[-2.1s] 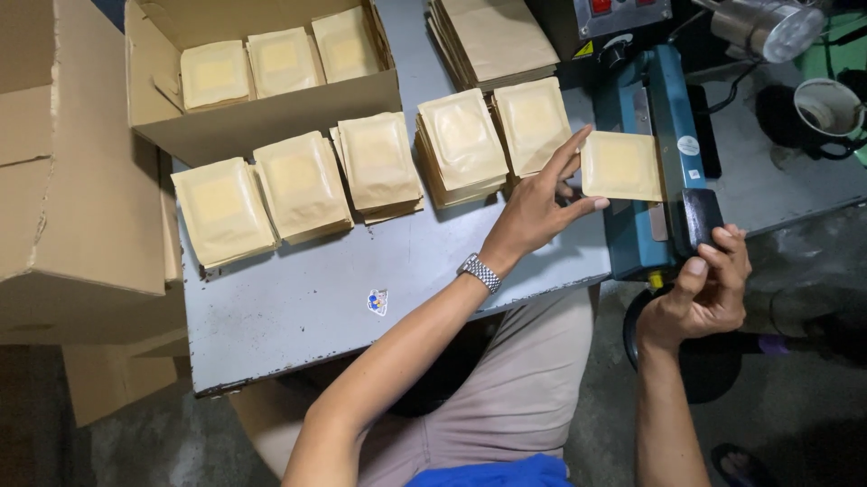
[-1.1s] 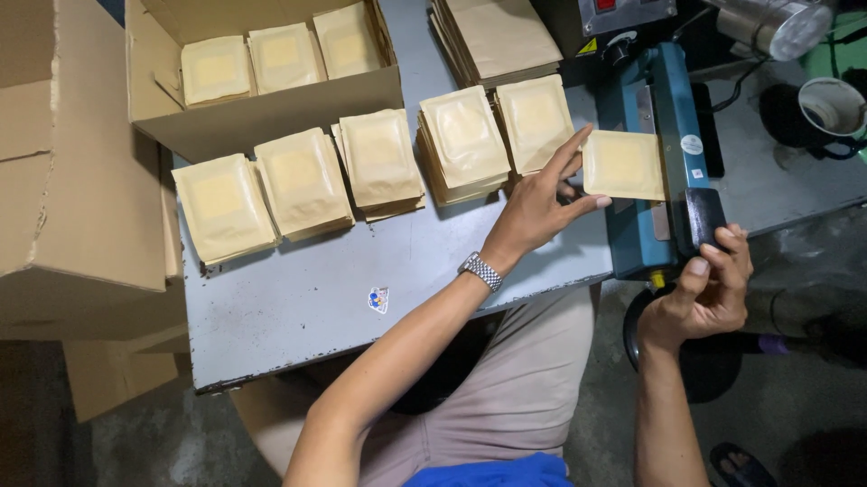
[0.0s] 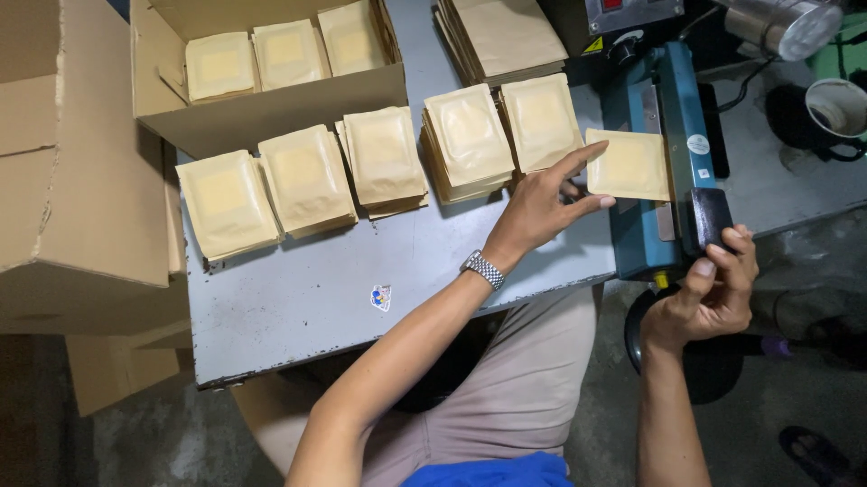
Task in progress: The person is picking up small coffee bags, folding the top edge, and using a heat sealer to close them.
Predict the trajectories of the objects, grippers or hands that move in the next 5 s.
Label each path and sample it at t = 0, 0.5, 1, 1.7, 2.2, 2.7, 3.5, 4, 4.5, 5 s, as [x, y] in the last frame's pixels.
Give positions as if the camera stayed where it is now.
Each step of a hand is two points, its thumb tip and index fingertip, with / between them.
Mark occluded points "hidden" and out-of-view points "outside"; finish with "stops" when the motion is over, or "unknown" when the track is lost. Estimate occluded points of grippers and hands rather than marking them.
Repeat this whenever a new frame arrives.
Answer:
tan paper coffee bag: [629, 165] [626, 159] [565, 141] [447, 163] [318, 143] [301, 135] [310, 150] [304, 156] [309, 164] [300, 147]
blue heat sealer arm with black handle: [695, 147] [701, 141] [700, 110] [700, 110] [700, 110] [700, 110] [700, 110] [700, 110] hidden hidden
left hand: [612, 205]/[605, 143] [597, 175]/[598, 140] [528, 178]/[492, 114] [432, 192]/[414, 171] [271, 109]/[292, 140] [250, 99]/[261, 99] [263, 108]/[280, 116] [255, 105]/[275, 121] [276, 116]/[301, 121] [238, 103]/[264, 128]
right hand: [709, 263]/[709, 251] [716, 259]/[727, 237] [716, 235]/[770, 203] [439, 131]/[456, 126] [313, 97]/[327, 99] [302, 83]/[312, 87] [311, 104]/[320, 106] [329, 107]/[317, 80] [322, 112]/[334, 111] [328, 97]/[335, 100]

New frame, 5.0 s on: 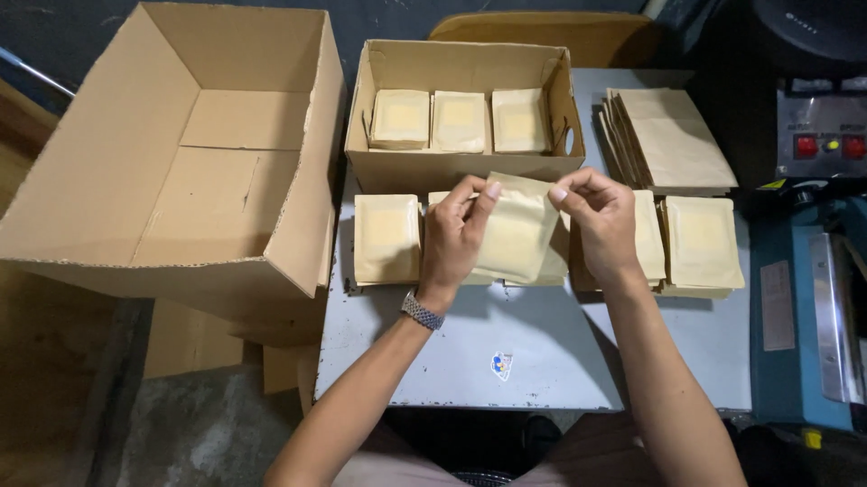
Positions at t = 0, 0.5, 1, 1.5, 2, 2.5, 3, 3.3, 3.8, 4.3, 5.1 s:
tan paper coffee bag: [516, 229] [541, 188] [524, 160] [533, 214] [526, 201] [581, 207] [540, 225] stops
left hand: [493, 185]/[498, 208] [532, 221]/[516, 218] [497, 194]/[494, 190] [500, 203]/[507, 171] [494, 194]/[479, 150] [483, 203]/[484, 178] [501, 224]/[510, 203] [503, 221]/[514, 200] [497, 215]/[516, 195] [497, 214]/[516, 193] [458, 187]/[473, 170]
right hand: [550, 191]/[552, 193] [560, 176]/[555, 185] [553, 186]/[548, 183] [548, 198]/[556, 162] [531, 216]/[544, 162] [587, 184]/[582, 173] [549, 220]/[549, 193] [543, 221]/[553, 194] [536, 247]/[543, 213] [552, 281]/[540, 206] [524, 270]/[534, 194]

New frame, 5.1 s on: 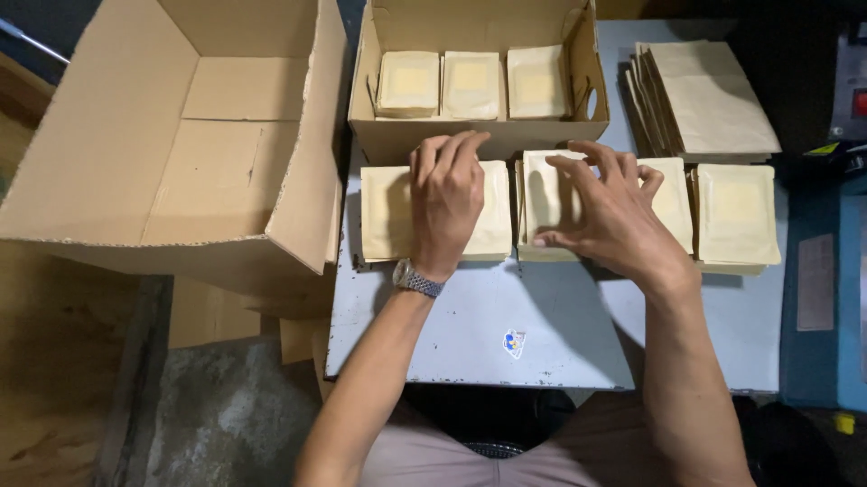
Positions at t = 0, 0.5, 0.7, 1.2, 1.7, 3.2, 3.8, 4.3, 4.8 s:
tan paper coffee bag: [538, 82] [538, 82] [538, 82] [528, 63] [530, 71] [491, 163] [491, 166] [482, 159] [476, 158]
left hand: [469, 159]/[485, 140] [425, 145]/[437, 120] [405, 134]/[413, 118] [404, 125]/[409, 112] [410, 127]/[410, 110] [433, 125]/[443, 152] [442, 132]/[439, 157] [420, 126]/[423, 155] [407, 127]/[416, 147]
right hand: [538, 248]/[552, 165] [544, 134]/[555, 95] [539, 99]/[528, 66] [520, 125]/[517, 88] [521, 111]/[525, 93] [555, 127]/[536, 142] [554, 132]/[533, 143] [548, 139]/[526, 143] [522, 151]/[526, 142]

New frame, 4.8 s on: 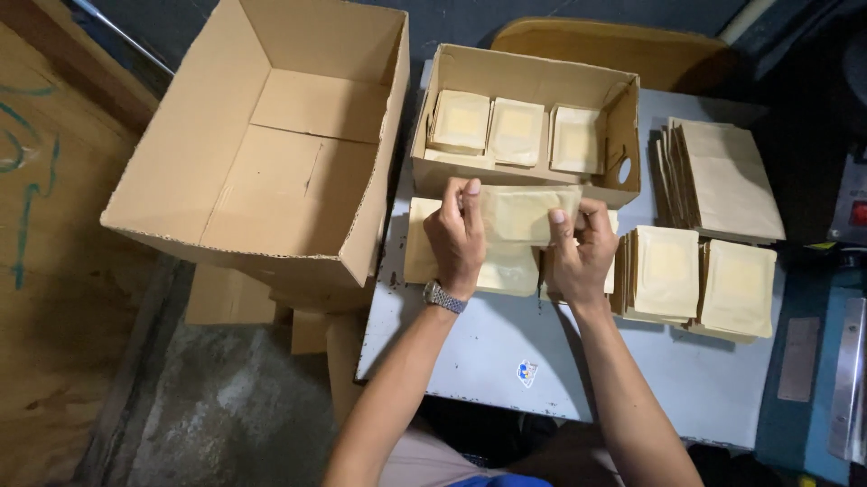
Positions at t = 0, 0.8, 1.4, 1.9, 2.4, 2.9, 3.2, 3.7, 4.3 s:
tan paper coffee bag: [528, 215] [534, 201] [554, 230] [536, 214] [579, 229] [666, 276] [709, 288] [839, 368] [866, 367]
left hand: [477, 183]/[479, 198] [513, 196]/[498, 196] [546, 226]/[531, 223] [527, 205]/[512, 201] [567, 238]/[550, 255] [645, 269]/[616, 291] [690, 288]/[661, 293] [818, 361]/[797, 355] [861, 366]/[822, 330]
right hand: [566, 212]/[570, 203] [568, 211]/[583, 192] [576, 204]/[578, 214] [580, 196]/[575, 191] [636, 201]/[618, 230] [737, 255]/[716, 273] outside outside outside

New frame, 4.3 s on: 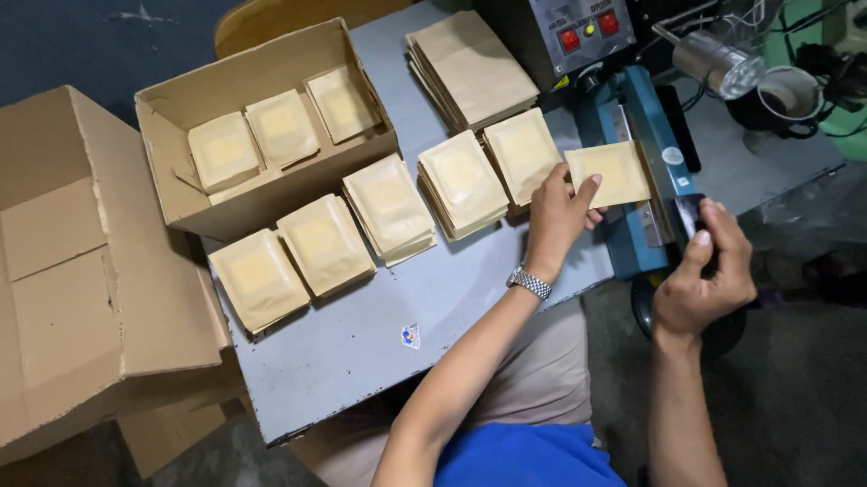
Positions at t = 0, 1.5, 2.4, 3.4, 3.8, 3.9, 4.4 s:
left hand: [598, 178]/[574, 160] [594, 216]/[574, 157] [583, 219]/[577, 169] [575, 217]/[589, 179] [569, 215]/[586, 177] [568, 216]/[584, 177] [565, 197]/[564, 182]
right hand: [709, 233]/[709, 207] [696, 247]/[683, 230] [693, 248]/[681, 230] [692, 247]/[679, 230] [691, 246]/[680, 227] [691, 244]/[680, 225] [724, 217]/[710, 204]

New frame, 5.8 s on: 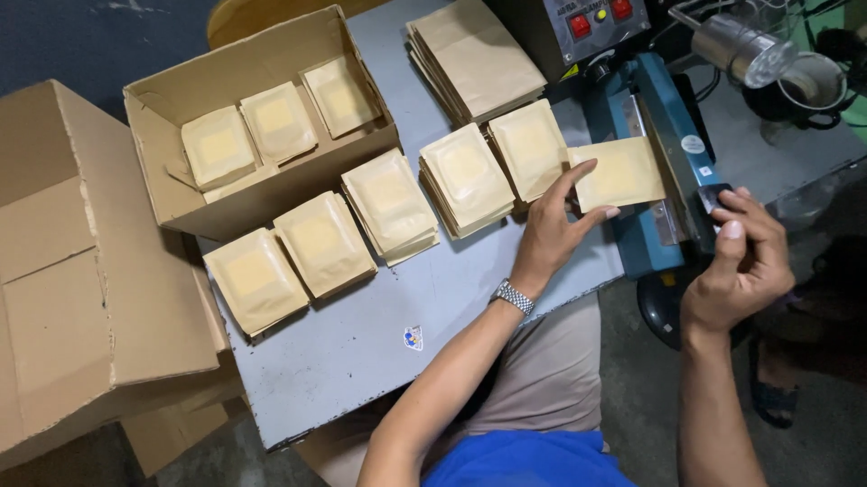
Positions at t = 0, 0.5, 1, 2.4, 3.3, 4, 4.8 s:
tan paper coffee bag: [616, 173] [619, 175] [621, 177] [617, 176] [617, 176] [584, 183] [378, 230]
blue heat sealer arm with black handle: [688, 147] [681, 155] [680, 156] [676, 156] [676, 157] [699, 147] [668, 170]
left hand: [614, 214]/[591, 162] [619, 218]/[592, 156] [616, 219]/[586, 150] [608, 221]/[579, 151] [607, 221]/[574, 150] [553, 219]/[517, 173] [335, 236]/[335, 225]
right hand: [734, 223]/[720, 210] [716, 238]/[702, 221] [711, 242]/[701, 226] [706, 246]/[700, 227] [707, 248]/[698, 229] [755, 240]/[751, 221] [387, 195]/[397, 196]

